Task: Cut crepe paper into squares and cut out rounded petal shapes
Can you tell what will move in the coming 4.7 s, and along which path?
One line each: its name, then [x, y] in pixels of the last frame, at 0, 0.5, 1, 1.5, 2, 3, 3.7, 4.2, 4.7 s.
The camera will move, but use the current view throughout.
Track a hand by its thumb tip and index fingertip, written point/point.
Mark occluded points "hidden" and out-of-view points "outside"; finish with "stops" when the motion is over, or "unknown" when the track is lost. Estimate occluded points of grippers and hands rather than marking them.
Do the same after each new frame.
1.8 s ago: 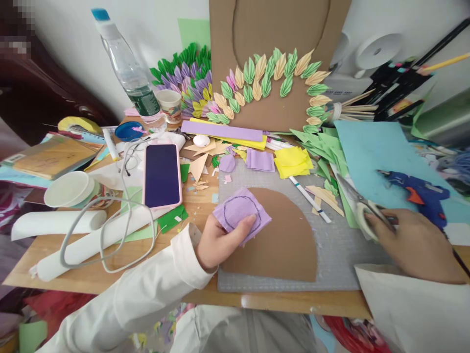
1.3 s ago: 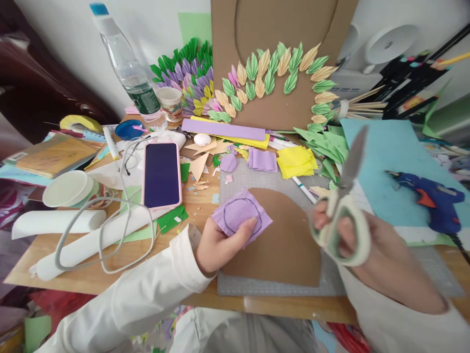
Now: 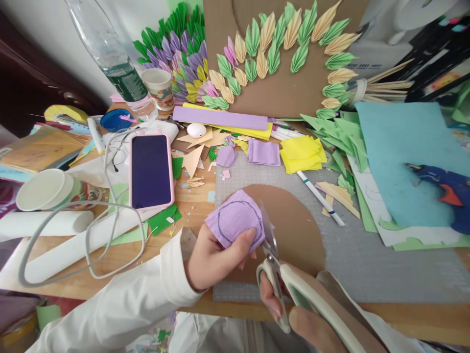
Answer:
purple crepe paper stack with drawn petal outline: [237, 221] [235, 221] [234, 220] [234, 227] [237, 236] [241, 243] [244, 255] [244, 257] [241, 254]
scissors with cream and green handles: [278, 267] [277, 266] [276, 264] [275, 268] [280, 268] [281, 269] [287, 273] stops
left hand: [258, 229]/[253, 259] [257, 227]/[252, 258] [255, 228]/[250, 254] [248, 223]/[253, 229] [255, 233]/[263, 243] [258, 239]/[250, 255] [267, 252]/[251, 265] [256, 234]/[240, 265] [255, 231]/[243, 255]
right hand: [262, 271]/[272, 305] [269, 281]/[274, 305] [265, 277]/[282, 308] [264, 285]/[278, 308] [283, 283]/[278, 307] [284, 289]/[285, 312] [296, 296]/[289, 317] [297, 297]/[285, 319] [294, 296]/[288, 321]

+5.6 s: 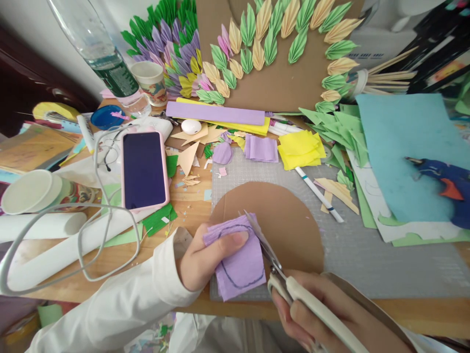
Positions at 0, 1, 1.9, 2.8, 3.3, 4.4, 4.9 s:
purple crepe paper stack with drawn petal outline: [236, 256] [242, 230] [235, 221] [237, 226] [238, 217] [238, 225] [237, 225]
scissors with cream and green handles: [283, 277] [285, 257] [280, 238] [279, 240] [280, 236] [279, 239] [278, 241]
left hand: [248, 232]/[234, 261] [248, 219]/[252, 235] [244, 209]/[247, 225] [246, 214]/[244, 236] [240, 206]/[247, 221] [246, 214]/[244, 231] [245, 215]/[244, 230]
right hand: [280, 296]/[300, 319] [282, 276]/[297, 305] [293, 253]/[296, 277] [290, 259]/[299, 274] [286, 254]/[294, 273] [288, 253]/[295, 276] [285, 257]/[292, 275]

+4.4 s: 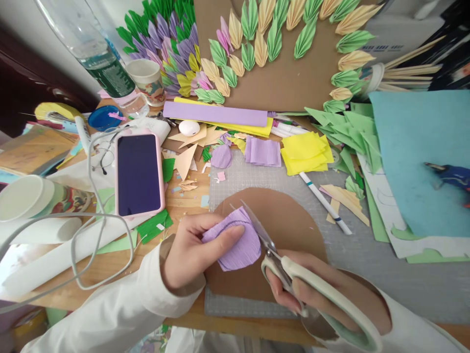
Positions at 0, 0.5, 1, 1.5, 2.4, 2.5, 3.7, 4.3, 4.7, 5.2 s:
purple crepe paper stack with drawn petal outline: [234, 240] [233, 241] [232, 227] [230, 216] [227, 222] [227, 222] [233, 228] [237, 235] [234, 235] [238, 242]
left hand: [242, 228]/[241, 247] [241, 230]/[240, 246] [238, 223]/[237, 228] [243, 224]/[244, 238] [247, 236]/[252, 256] [249, 236]/[253, 256] [245, 236]/[247, 267] [250, 246]/[240, 281] [242, 243]/[239, 275] [244, 235]/[239, 268]
right hand: [288, 281]/[296, 301] [284, 283]/[293, 297] [277, 278]/[289, 296] [269, 276]/[282, 287] [277, 282]/[280, 294] [277, 282]/[286, 298] [284, 291]/[285, 303] [284, 284]/[287, 303] [281, 289]/[282, 300] [281, 290]/[286, 305]

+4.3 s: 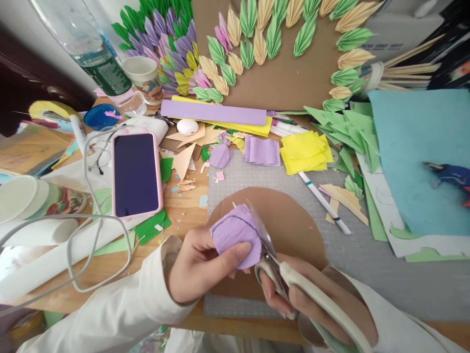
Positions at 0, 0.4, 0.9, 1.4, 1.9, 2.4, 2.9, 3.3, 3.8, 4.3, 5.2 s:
purple crepe paper stack with drawn petal outline: [236, 236] [233, 236] [237, 244] [234, 244] [238, 255] [240, 253] [237, 259] [238, 246] [236, 242] [232, 250] [253, 276]
scissors with cream and green handles: [275, 264] [275, 264] [274, 264] [275, 267] [277, 270] [275, 267] [275, 271] [274, 262] [271, 264] [273, 264] [293, 245]
left hand: [249, 247]/[240, 282] [242, 244]/[239, 276] [244, 236]/[238, 270] [241, 239]/[234, 274] [246, 247]/[233, 282] [246, 242]/[238, 276] [240, 238]/[226, 275] [243, 234]/[248, 258] [240, 226]/[247, 233] [242, 230]/[249, 239] [269, 267]/[259, 282]
right hand: [285, 287]/[287, 304] [282, 291]/[281, 301] [281, 292]/[286, 306] [279, 286]/[284, 304] [283, 298]/[278, 307] [278, 292]/[283, 305] [279, 297]/[279, 307] [276, 287]/[280, 298] [270, 285]/[275, 297] [281, 292]/[283, 299] [266, 269]/[272, 272]

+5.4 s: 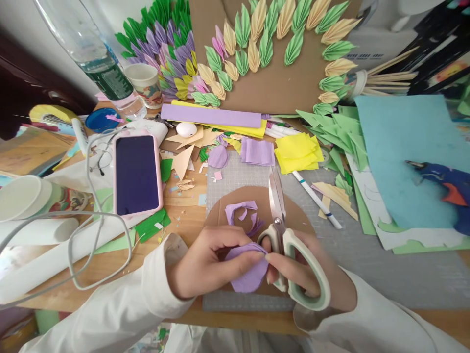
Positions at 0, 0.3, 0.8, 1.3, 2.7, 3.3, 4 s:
purple crepe paper stack with drawn petal outline: [248, 268] [250, 256] [248, 252] [254, 273] [251, 259] [217, 221] [225, 231]
scissors with cream and green handles: [283, 236] [293, 235] [285, 237] [285, 239] [286, 235] [274, 247] [267, 258]
left hand: [264, 255]/[262, 267] [269, 262]/[265, 263] [265, 261]/[262, 267] [255, 238]/[270, 283] [263, 257]/[257, 278] [231, 214]/[227, 251] [240, 224]/[232, 265]
right hand: [261, 259]/[265, 258] [263, 266]/[273, 260] [259, 265]/[272, 258] [263, 272]/[282, 266] [262, 264]/[275, 263] [281, 283]/[269, 283] [265, 293]/[273, 295]

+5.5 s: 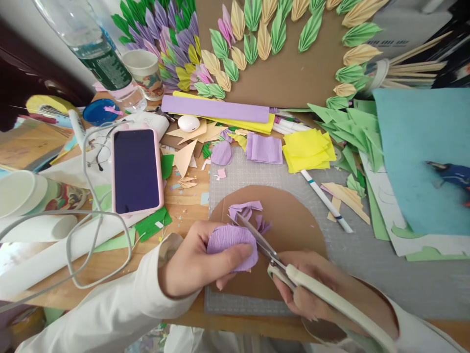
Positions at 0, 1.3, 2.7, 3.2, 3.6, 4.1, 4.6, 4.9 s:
purple crepe paper stack with drawn petal outline: [232, 248] [247, 267] [260, 261] [262, 250] [278, 239] [278, 267] [277, 265] [278, 251]
scissors with cream and green handles: hidden [291, 242] [295, 242] [301, 237] [317, 231] [305, 247] [322, 235] [325, 233]
left hand: [254, 243]/[247, 273] [271, 269]/[258, 296] [268, 276]/[272, 245] [262, 252]/[266, 227] [262, 252]/[253, 242] [303, 291]/[285, 264] [278, 279]/[274, 271] [279, 272]/[268, 254]

